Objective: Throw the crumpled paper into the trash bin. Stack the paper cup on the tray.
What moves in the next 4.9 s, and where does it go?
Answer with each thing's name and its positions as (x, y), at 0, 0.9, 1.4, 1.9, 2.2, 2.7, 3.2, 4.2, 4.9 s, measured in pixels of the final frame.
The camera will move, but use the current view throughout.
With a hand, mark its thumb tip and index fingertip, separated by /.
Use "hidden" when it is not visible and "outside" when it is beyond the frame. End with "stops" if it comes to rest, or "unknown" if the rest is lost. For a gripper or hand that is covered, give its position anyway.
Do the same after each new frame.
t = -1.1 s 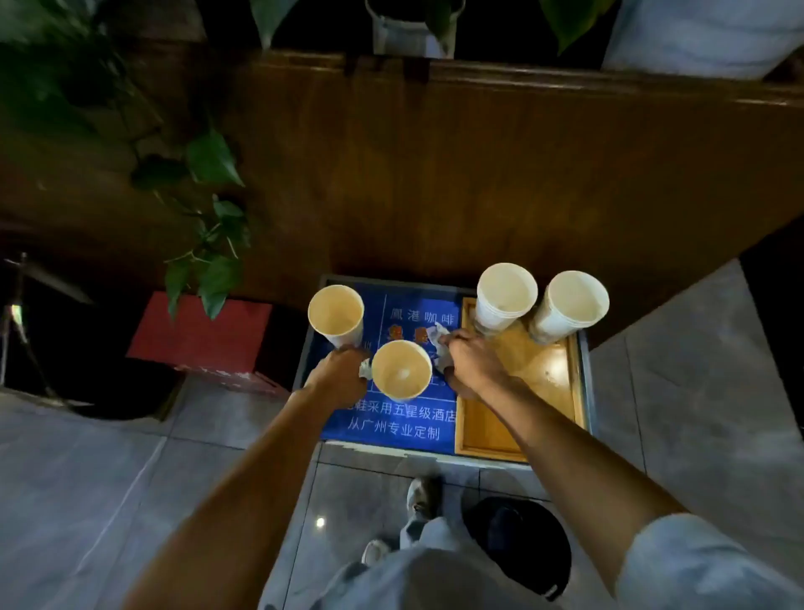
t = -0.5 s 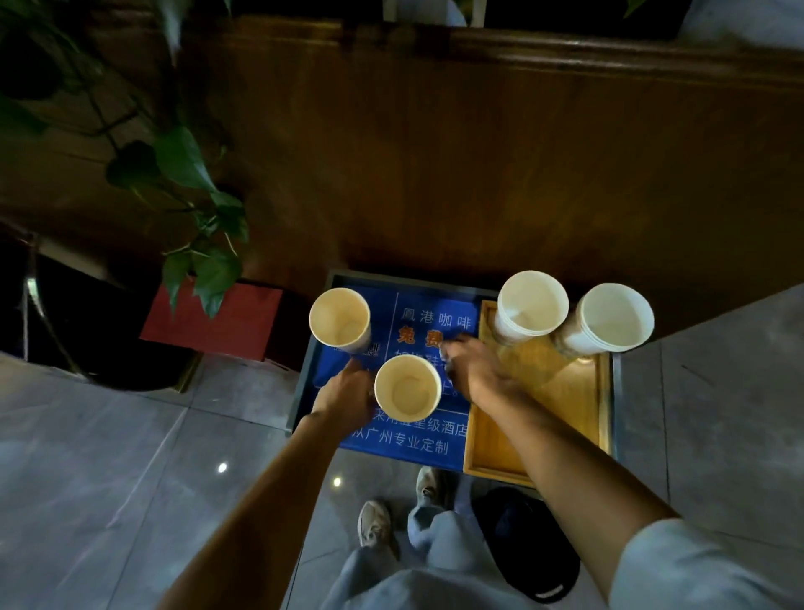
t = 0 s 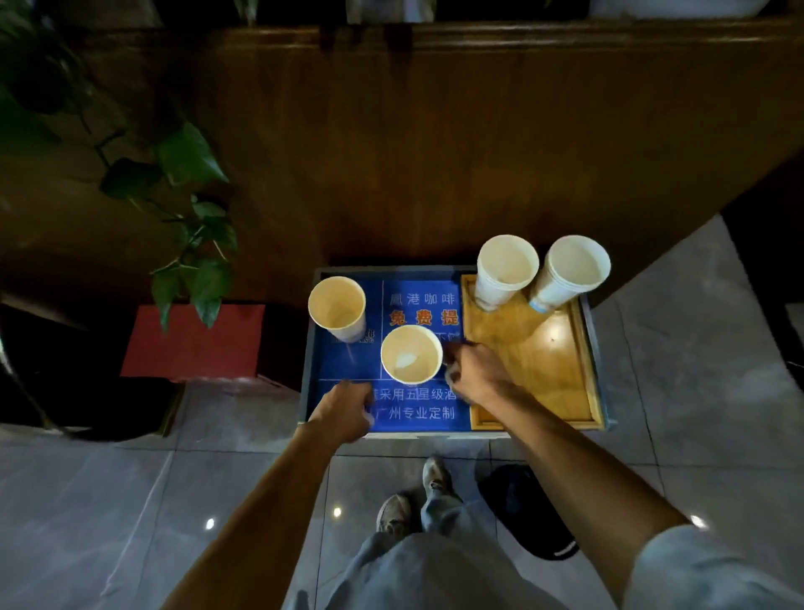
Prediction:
small crumpled paper: (369, 418) (540, 498) (619, 527) (557, 509) (541, 505) (519, 498) (501, 493) (501, 493) hidden
crumpled white paper: (451, 370) (589, 521) (654, 586) (563, 534) (520, 516) (515, 509) (508, 507) (508, 507) hidden
left hand: (374, 416)/(372, 410) (548, 518)/(541, 515) (635, 542)/(634, 532) (566, 514)/(564, 510) (529, 503)/(526, 500) (512, 504)/(516, 499) (523, 534)/(518, 528) outside (367, 556)/(364, 557)
right hand: (447, 375)/(447, 360) (601, 541)/(602, 538) (684, 606)/(676, 590) (581, 539)/(582, 531) (533, 517)/(531, 515) (525, 520)/(525, 516) (547, 561)/(546, 560) outside outside

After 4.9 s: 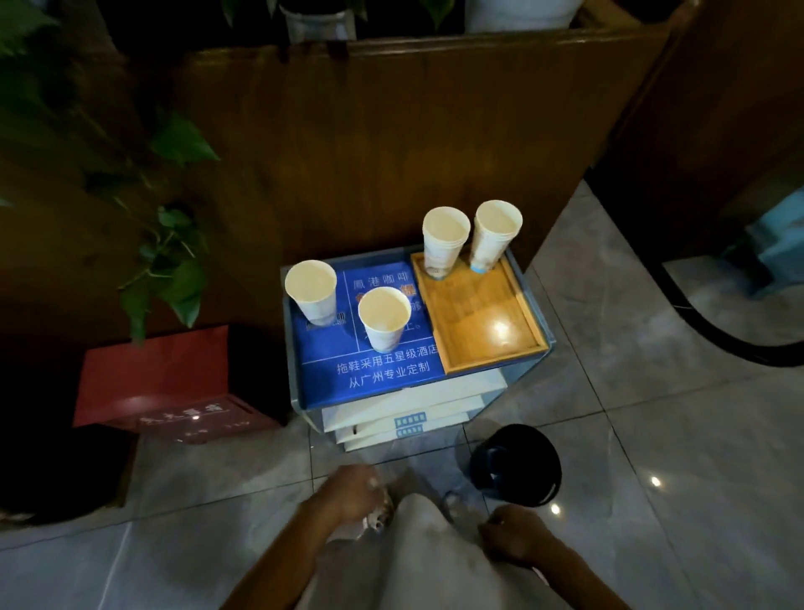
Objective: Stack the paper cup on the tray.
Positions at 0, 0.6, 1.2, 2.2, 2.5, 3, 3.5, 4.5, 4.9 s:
white paper cup: (443, 239) (443, 239) (448, 241) (423, 230) (371, 225) (287, 237) (307, 280) (326, 340) (329, 343)
white paper cup with blue base: (494, 233) (494, 233) (487, 230) (471, 223) (439, 220) (396, 245) (384, 295) (376, 339) (377, 347)
cream paper cup: (313, 291) (313, 291) (313, 291) (313, 291) (313, 291) (313, 291) (313, 291) (329, 347) (329, 352)
cream paper cup: (384, 317) (384, 317) (384, 317) (384, 317) (384, 317) (384, 317) (384, 317) (370, 349) (372, 359)
left hand: (379, 493)/(376, 500) (473, 305)/(466, 292) (469, 221)/(461, 187) (432, 235)/(435, 192) (373, 237)/(373, 183) (282, 262)/(281, 198) (298, 293)/(309, 249) (319, 371)/(333, 312) (299, 366)/(335, 310)
right hand: (482, 527)/(489, 541) (475, 331)/(484, 325) (485, 222)/(489, 185) (471, 229)/(469, 185) (431, 233)/(434, 175) (378, 265)/(382, 203) (364, 311)/(374, 254) (336, 354)/(376, 308) (385, 372)/(351, 313)

